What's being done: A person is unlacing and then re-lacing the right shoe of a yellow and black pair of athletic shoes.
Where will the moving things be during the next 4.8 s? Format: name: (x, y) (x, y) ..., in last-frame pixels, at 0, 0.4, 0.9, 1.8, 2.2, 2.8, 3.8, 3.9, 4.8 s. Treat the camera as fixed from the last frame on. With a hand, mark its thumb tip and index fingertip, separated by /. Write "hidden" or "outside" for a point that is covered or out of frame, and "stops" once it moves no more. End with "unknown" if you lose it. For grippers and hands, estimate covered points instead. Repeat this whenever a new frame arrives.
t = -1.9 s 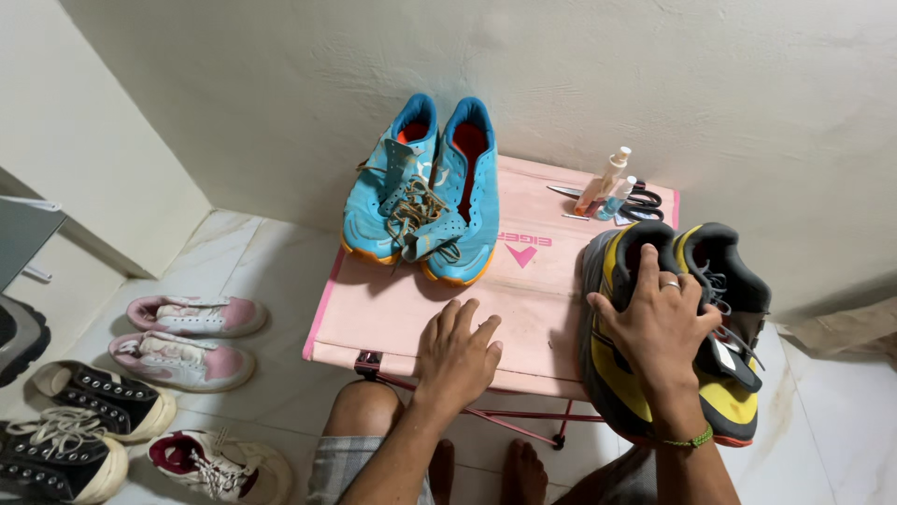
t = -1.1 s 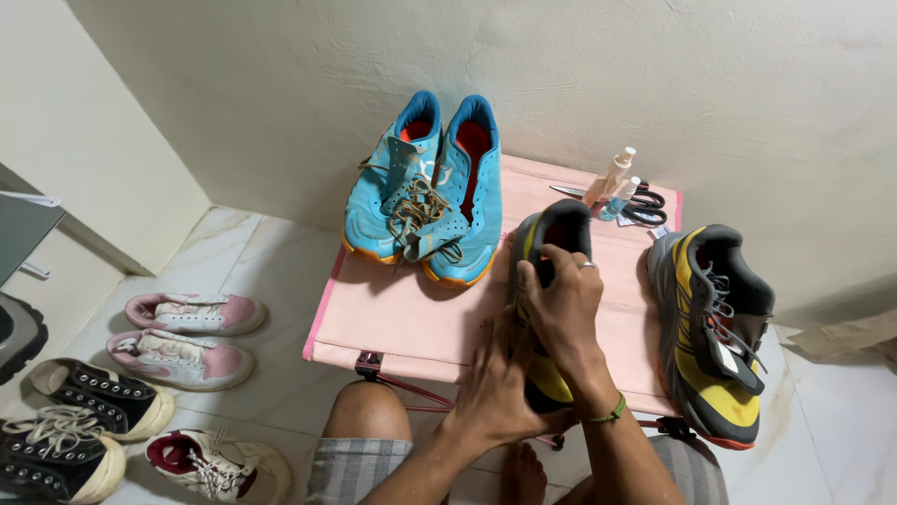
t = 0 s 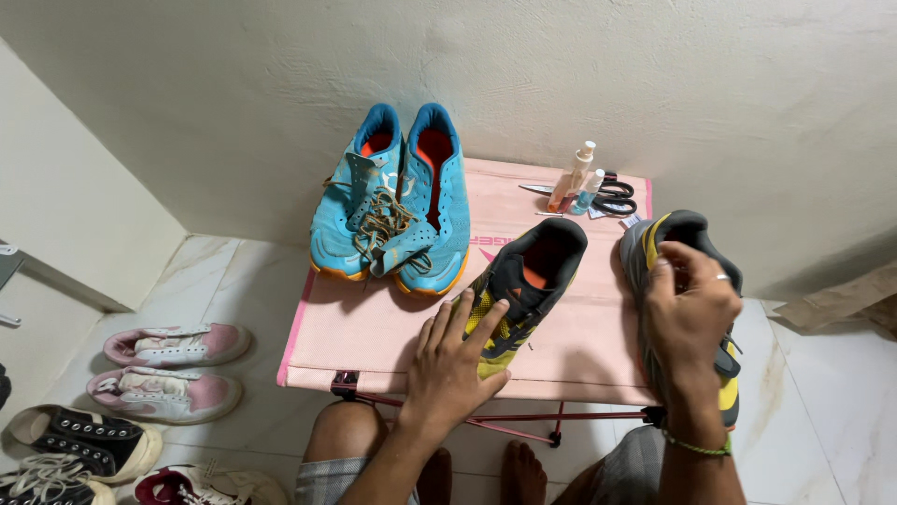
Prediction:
gray shoelace: (683, 272) (684, 266) (690, 275) (532, 279) (543, 271) (510, 308) (516, 272) (515, 268) (507, 289)
left hand: (506, 376)/(503, 304) (506, 373)/(497, 302) (507, 374)/(497, 302) (499, 278)/(496, 276) (402, 259)/(414, 261) (452, 271)/(454, 270) (489, 266)/(507, 274) (497, 266)/(515, 272) (416, 255)/(432, 241)
right hand: (654, 263)/(651, 250) (695, 268)/(691, 256) (703, 263)/(698, 257) (540, 296)/(559, 263) (659, 249)/(655, 227) (563, 281)/(548, 265) (519, 299)/(517, 285) (507, 315)/(503, 286) (649, 210)/(674, 168)

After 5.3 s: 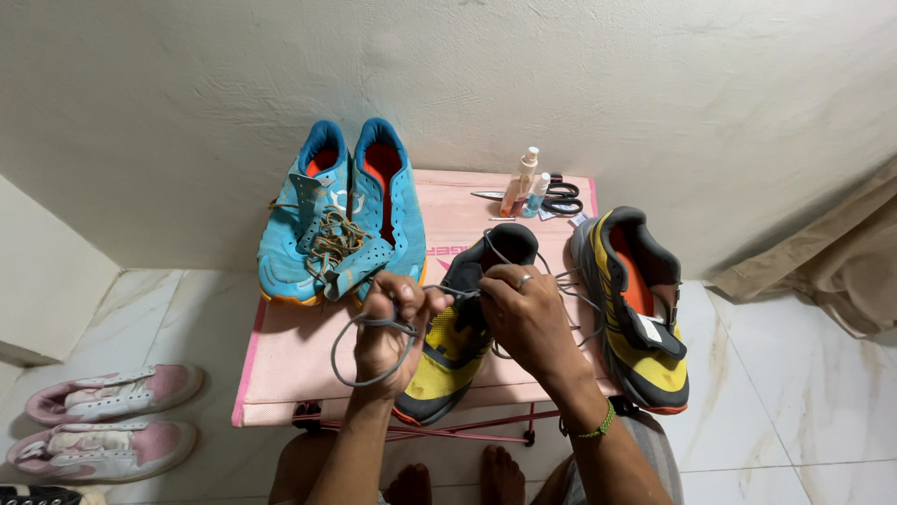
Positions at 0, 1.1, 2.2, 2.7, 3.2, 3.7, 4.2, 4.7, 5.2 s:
gray shoelace: (455, 295) (499, 256) (475, 262) (475, 276) (483, 270) (485, 272) (484, 269) (512, 284) (467, 287)
left hand: (370, 301)/(408, 298) (324, 284)/(321, 279) (404, 299)/(398, 258) (460, 270)/(468, 270) (500, 284)/(484, 252) (467, 263)/(469, 258) (457, 261)/(458, 274) (398, 261)/(393, 263) (449, 267)/(449, 276)
right hand: (481, 296)/(478, 287) (674, 256)/(667, 248) (497, 258)/(497, 249) (484, 277)/(481, 269) (500, 280)/(488, 257) (503, 270)/(493, 261) (506, 265)/(501, 269) (595, 233)/(599, 229) (461, 308)/(462, 297)

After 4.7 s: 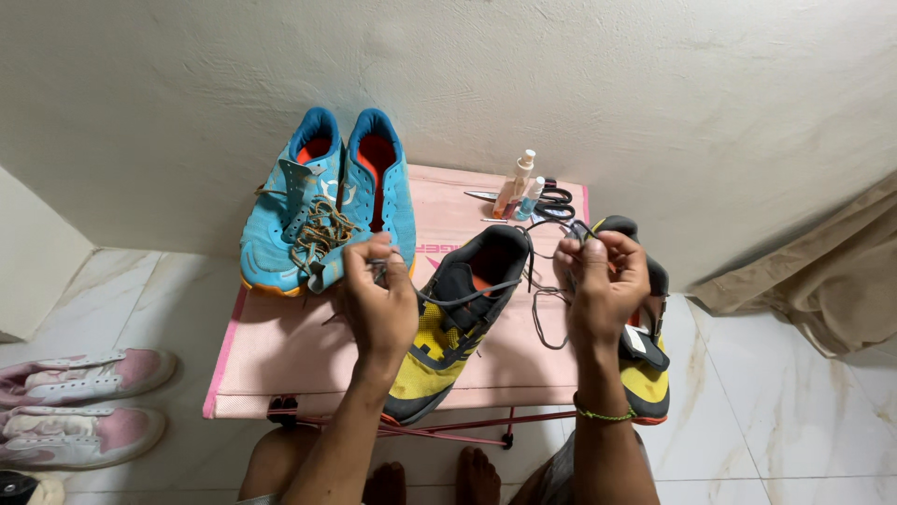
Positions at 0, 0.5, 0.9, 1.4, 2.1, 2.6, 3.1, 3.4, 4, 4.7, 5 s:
gray shoelace: (505, 285) (460, 286) (471, 287) (466, 313) (467, 296) (478, 283) (488, 329) (494, 292) (478, 286) (455, 266) (473, 295)
left hand: (390, 254)/(385, 256) (442, 264)/(441, 273) (451, 273)/(460, 276) (448, 276)/(440, 275) (444, 296)/(437, 300) (435, 282)/(432, 294) (453, 319)/(424, 249) (512, 352)/(497, 281) (441, 281)/(448, 274) (403, 265)/(404, 249) (436, 297)/(452, 286)
right hand: (590, 239)/(594, 235) (452, 307)/(453, 296) (495, 286)/(495, 271) (450, 339)/(447, 336) (478, 291)/(486, 284) (520, 275)/(524, 272) (552, 262)/(548, 250) (497, 296)/(483, 287) (514, 287)/(498, 281) (499, 302)/(491, 290) (443, 367)/(438, 326)

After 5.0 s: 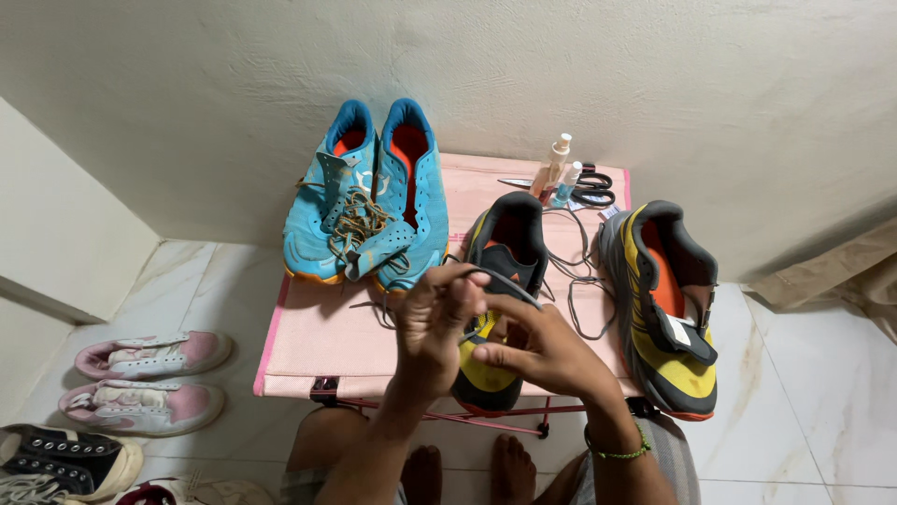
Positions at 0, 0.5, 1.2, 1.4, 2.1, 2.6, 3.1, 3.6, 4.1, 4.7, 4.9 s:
yellow and black athletic shoe: (498, 300) (498, 300) (498, 300) (498, 300) (497, 300) (497, 292) (500, 290) (497, 289) (504, 292) (513, 287) (516, 286)
gray shoelace: (505, 283) (535, 298) (536, 298) (540, 318) (533, 321) (546, 321) (534, 328) (529, 324) (522, 331) (534, 323) (545, 320)
left hand: (466, 285)/(483, 274) (503, 306)/(522, 292) (522, 300)/(529, 298) (520, 308)/(527, 315) (519, 328)/(519, 328) (528, 313)/(525, 319) (522, 308)/(521, 328) (524, 303)/(525, 313) (501, 293)/(492, 282) (503, 305)/(510, 281) (526, 314)/(532, 294)
right hand: (475, 355)/(471, 314) (507, 364)/(493, 335) (544, 303)/(531, 282) (575, 293)/(568, 302) (536, 300)/(526, 310) (552, 322)/(551, 347) (534, 334)/(537, 335) (534, 322)/(541, 329) (538, 305)/(555, 310) (555, 288)/(569, 295) (575, 281)/(559, 297)

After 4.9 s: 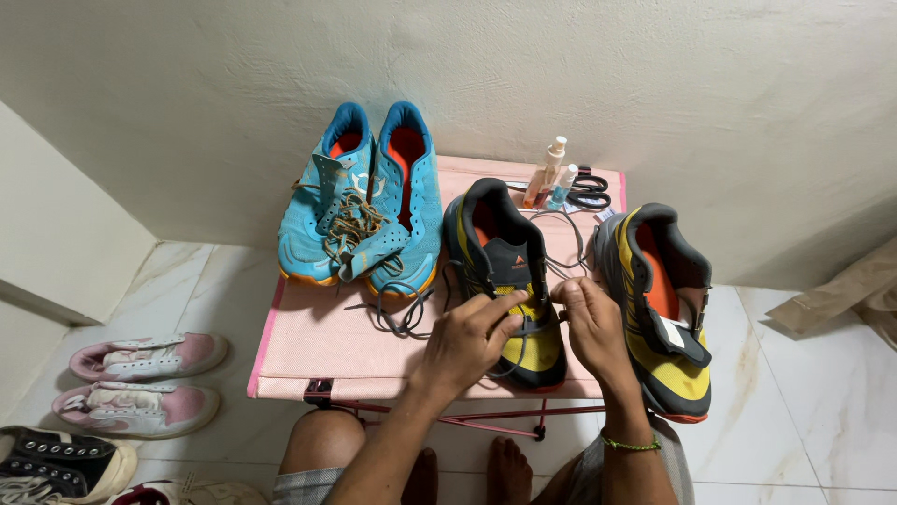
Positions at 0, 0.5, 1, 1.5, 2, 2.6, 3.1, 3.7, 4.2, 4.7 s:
gray shoelace: (540, 321) (551, 318) (546, 319) (547, 315) (549, 315) (550, 307) (550, 307) (548, 311) (548, 307) (550, 304)
left hand: (520, 315)/(526, 294) (546, 296)/(541, 307) (542, 293)/(541, 314) (544, 291)/(549, 297) (548, 295)/(550, 301) (550, 289)/(543, 304) (549, 291)/(540, 306) (542, 295)/(542, 305) (536, 288)/(536, 301) (547, 277)/(547, 284)
right hand: (569, 282)/(553, 298) (578, 326)/(550, 308) (553, 322)/(554, 320) (557, 311)/(559, 309) (557, 320)/(562, 328) (554, 320)/(556, 325) (549, 317)/(554, 318) (547, 312)/(551, 312) (539, 311)/(549, 306) (531, 324)/(544, 308)

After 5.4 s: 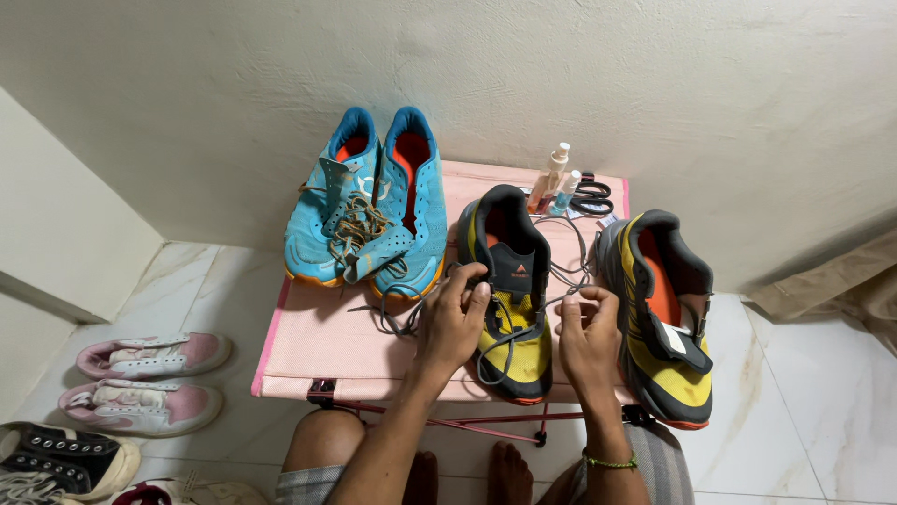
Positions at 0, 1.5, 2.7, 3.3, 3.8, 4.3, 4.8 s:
gray shoelace: (533, 323) (528, 319) (518, 289) (520, 280) (514, 256) (511, 266) (528, 287)
left hand: (482, 284)/(485, 267) (515, 341)/(521, 345) (472, 294)/(471, 289) (533, 304)/(516, 275) (510, 290)/(487, 237) (497, 292)/(463, 224) (484, 307)/(475, 314)
right hand: (571, 299)/(581, 293) (534, 324)/(533, 353) (597, 279)/(579, 276) (527, 274)/(519, 268) (553, 251)/(542, 248) (566, 260)/(553, 257) (621, 253)/(602, 249)

